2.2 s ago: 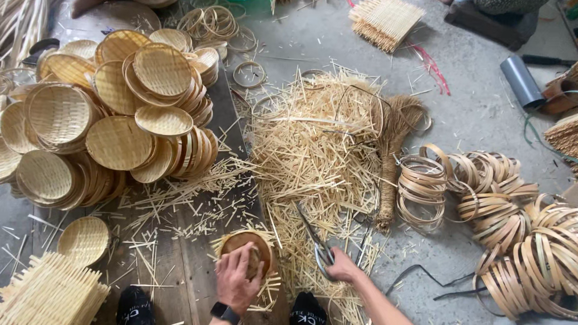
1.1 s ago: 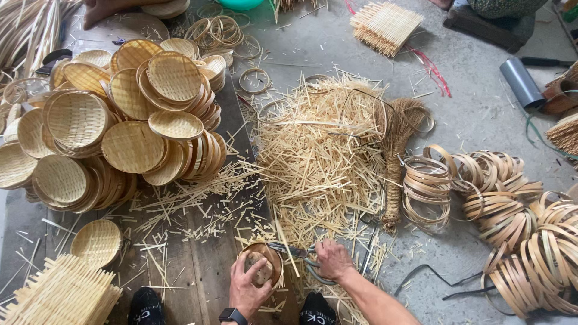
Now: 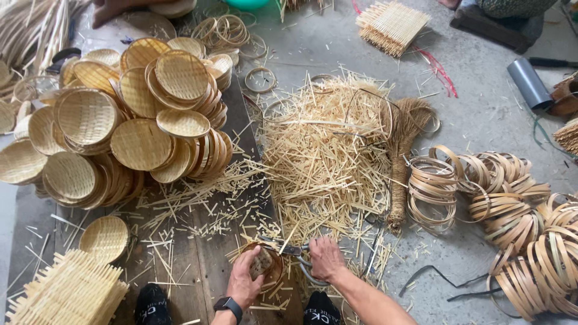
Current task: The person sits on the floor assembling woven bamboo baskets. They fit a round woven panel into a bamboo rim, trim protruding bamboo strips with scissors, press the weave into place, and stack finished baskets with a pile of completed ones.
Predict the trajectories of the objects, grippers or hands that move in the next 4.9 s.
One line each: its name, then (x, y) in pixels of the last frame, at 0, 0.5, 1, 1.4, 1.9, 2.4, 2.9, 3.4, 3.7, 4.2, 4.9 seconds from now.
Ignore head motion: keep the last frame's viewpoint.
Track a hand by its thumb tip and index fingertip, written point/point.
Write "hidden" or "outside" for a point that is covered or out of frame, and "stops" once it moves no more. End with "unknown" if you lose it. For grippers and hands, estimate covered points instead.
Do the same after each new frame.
metal scissors: (298, 254) (303, 253) (297, 249) (298, 248) (293, 251) (299, 249) (333, 242) stops
round wooden mold with handle: (261, 265) (256, 263) (258, 260) (257, 260) (261, 264) (262, 264) (264, 274) (265, 280) (264, 283) (264, 285) (259, 282)
small round woven basket: (261, 266) (256, 263) (258, 262) (257, 262) (261, 266) (262, 265) (264, 271) (267, 279) (265, 284) (265, 286) (256, 279)
left hand: (259, 278)/(259, 247) (264, 279)/(263, 250) (273, 273)/(258, 243) (268, 273)/(254, 243) (259, 282)/(271, 251) (264, 284)/(275, 263) (256, 247)/(256, 244) (250, 257)/(254, 257) (245, 274)/(250, 269) (248, 294)/(254, 288) (244, 283)/(243, 274)
right hand: (320, 254)/(316, 248) (315, 255)/(317, 246) (316, 258)/(319, 247) (305, 257)/(315, 243) (317, 260)/(316, 247) (312, 254)/(315, 247) (302, 256)/(307, 245) (280, 266)/(283, 272) (281, 278)/(282, 281) (280, 286)/(284, 285) (282, 275)/(281, 280)

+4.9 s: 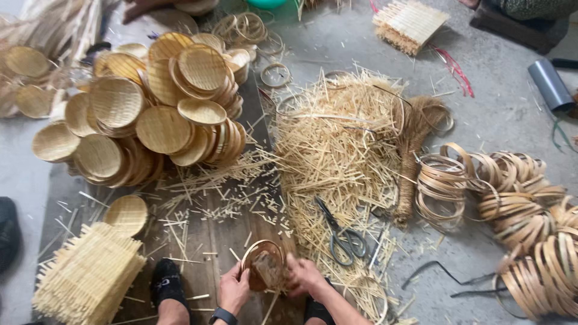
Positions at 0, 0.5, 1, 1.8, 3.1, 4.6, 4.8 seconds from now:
round wooden mold with handle: (266, 267) (279, 272) (297, 280) (276, 266) (276, 254) hidden hidden
small round woven basket: (264, 265) (275, 261) (238, 261) (101, 97) hidden hidden hidden
woven bamboo panel: hidden hidden hidden hidden (173, 202) (257, 257) (257, 257)
left hand: (251, 267)/(251, 259) (268, 256)/(269, 252) (232, 228)/(234, 236) (257, 259)/(257, 256) (172, 241)/(174, 236) (217, 259)/(194, 252) (257, 263)/(253, 249)
right hand: (288, 262)/(287, 268) (271, 272)/(274, 274) (310, 271)/(295, 276) (285, 257)/(282, 250) (306, 242)/(296, 243) (354, 287)/(362, 293) (356, 280)/(356, 284)

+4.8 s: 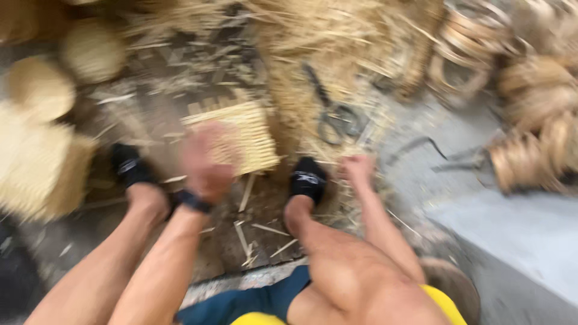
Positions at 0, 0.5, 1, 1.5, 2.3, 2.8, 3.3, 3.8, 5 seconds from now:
bamboo rim ring: (350, 172) (304, 213) outside (170, 248) (184, 200) (218, 151) (225, 144) stops
left hand: (231, 146)/(223, 131) (325, 221)/(349, 220) (194, 114)/(232, 166) (172, 102)/(212, 130) (195, 109)/(187, 129) (206, 125)/(206, 126) (212, 136)/(210, 132) (216, 133)/(209, 131) (245, 103)/(249, 103)
right hand: (340, 155)/(339, 159) (378, 149)/(361, 124) (236, 156)/(231, 156) (222, 116)/(225, 100) (246, 96)/(262, 124) (263, 119)/(267, 115) (261, 124)/(263, 118) (260, 121)/(262, 116) (250, 156)/(253, 170)

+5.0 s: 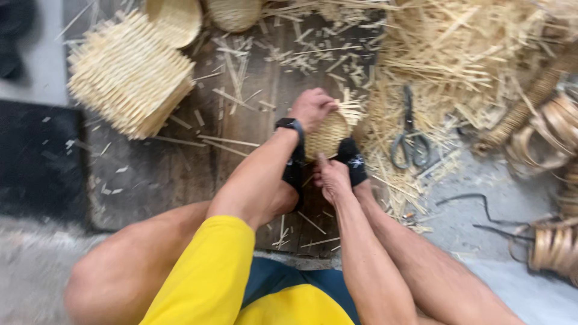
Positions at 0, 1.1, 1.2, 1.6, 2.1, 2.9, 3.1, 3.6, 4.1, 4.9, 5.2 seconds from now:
metal scissors: (409, 134) (409, 134) (409, 134) (409, 134) (415, 141) (369, 133) stops
round wooden mold with handle: hidden hidden hidden (326, 123) (337, 122) (328, 132) (329, 134) (315, 131) (324, 134) stops
woven bamboo panel: (327, 132) (325, 134) (324, 134) (334, 133) (344, 125) (333, 134) (340, 135) (324, 133) (329, 131) (322, 130) (324, 133)
bamboo rim ring: (325, 133) (319, 137) (318, 134) (326, 129) (336, 122) (326, 131) stops
left hand: (340, 100)/(341, 102) (338, 103)/(331, 101) (337, 116)/(335, 102) (320, 163)/(328, 157) (337, 140)/(348, 113) (333, 145)/(334, 114) (328, 151)/(338, 119) (324, 143)/(316, 115) (322, 150)/(336, 127) (329, 151)/(331, 117) (325, 149)/(317, 112)
right hand: (317, 149)/(315, 163) (350, 123)/(352, 127) (390, 103)/(397, 108) (418, 152)/(426, 146) (391, 161)/(398, 152) (375, 153)/(387, 142) (375, 145)/(378, 141) (373, 146)/(377, 138) (368, 145)/(387, 136) (377, 145)/(386, 135) (376, 141)/(387, 136)

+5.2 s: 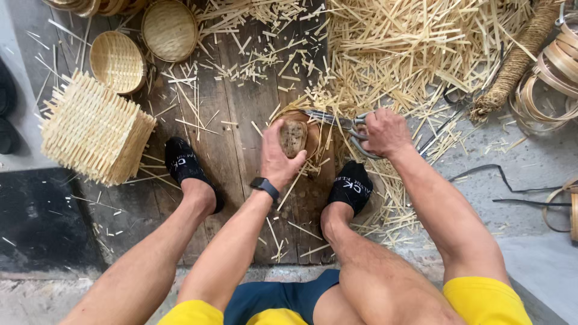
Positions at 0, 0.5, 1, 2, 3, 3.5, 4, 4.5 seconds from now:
metal scissors: (343, 124) (338, 124) (385, 102) stops
round wooden mold with handle: (295, 137) (296, 136) (293, 137) (300, 143) (336, 144) (323, 145) (295, 129) (296, 128)
woven bamboo panel: (295, 137) (295, 137) (293, 140) (301, 145) (251, 102) hidden hidden hidden
bamboo rim ring: (295, 135) (295, 136) (293, 137) (301, 144) (251, 101) hidden hidden hidden
left hand: (302, 153)/(282, 118) (291, 151)/(299, 121) (280, 118)/(273, 101) (290, 156)/(292, 153) (220, 65)/(233, 73) (269, 70)/(280, 100) (217, 124)/(195, 106) (134, 135)/(119, 125)
right hand: (361, 129)/(372, 122) (353, 135)/(371, 120) (382, 131)/(402, 110) (319, 148)/(319, 150) (346, 145)/(338, 146) (335, 144)/(323, 137) (318, 137)/(312, 136) (330, 136)/(324, 134)

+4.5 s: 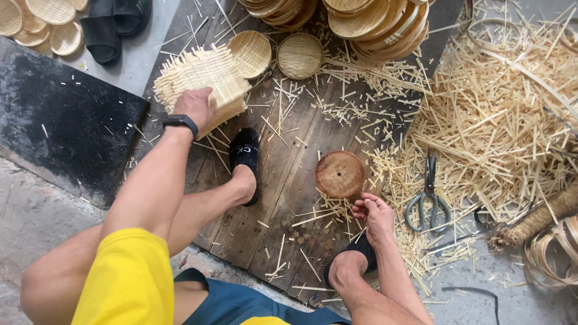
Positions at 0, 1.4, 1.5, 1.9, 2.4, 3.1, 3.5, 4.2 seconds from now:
woven bamboo panel: (210, 79) (342, 174) (341, 175) (338, 174) (327, 167) (321, 171) stops
bunch of bamboo rim rings: (553, 253) (553, 253) (553, 253) (553, 253) (553, 253) (572, 255) (557, 262) (445, 297)
left hand: (216, 108)/(209, 95) (305, 163)/(293, 141) (315, 169)/(303, 157) (310, 170)/(305, 167) (296, 162)/(288, 145) (238, 136)/(224, 117) (237, 141)/(227, 126) (249, 142)/(245, 131)
right hand: (366, 196)/(361, 192) (366, 195)/(369, 188) (360, 189)/(367, 183) (349, 187)/(355, 192) (370, 181)/(379, 180) (517, 255)/(573, 242) (483, 266)/(509, 262) (447, 300)/(448, 295)

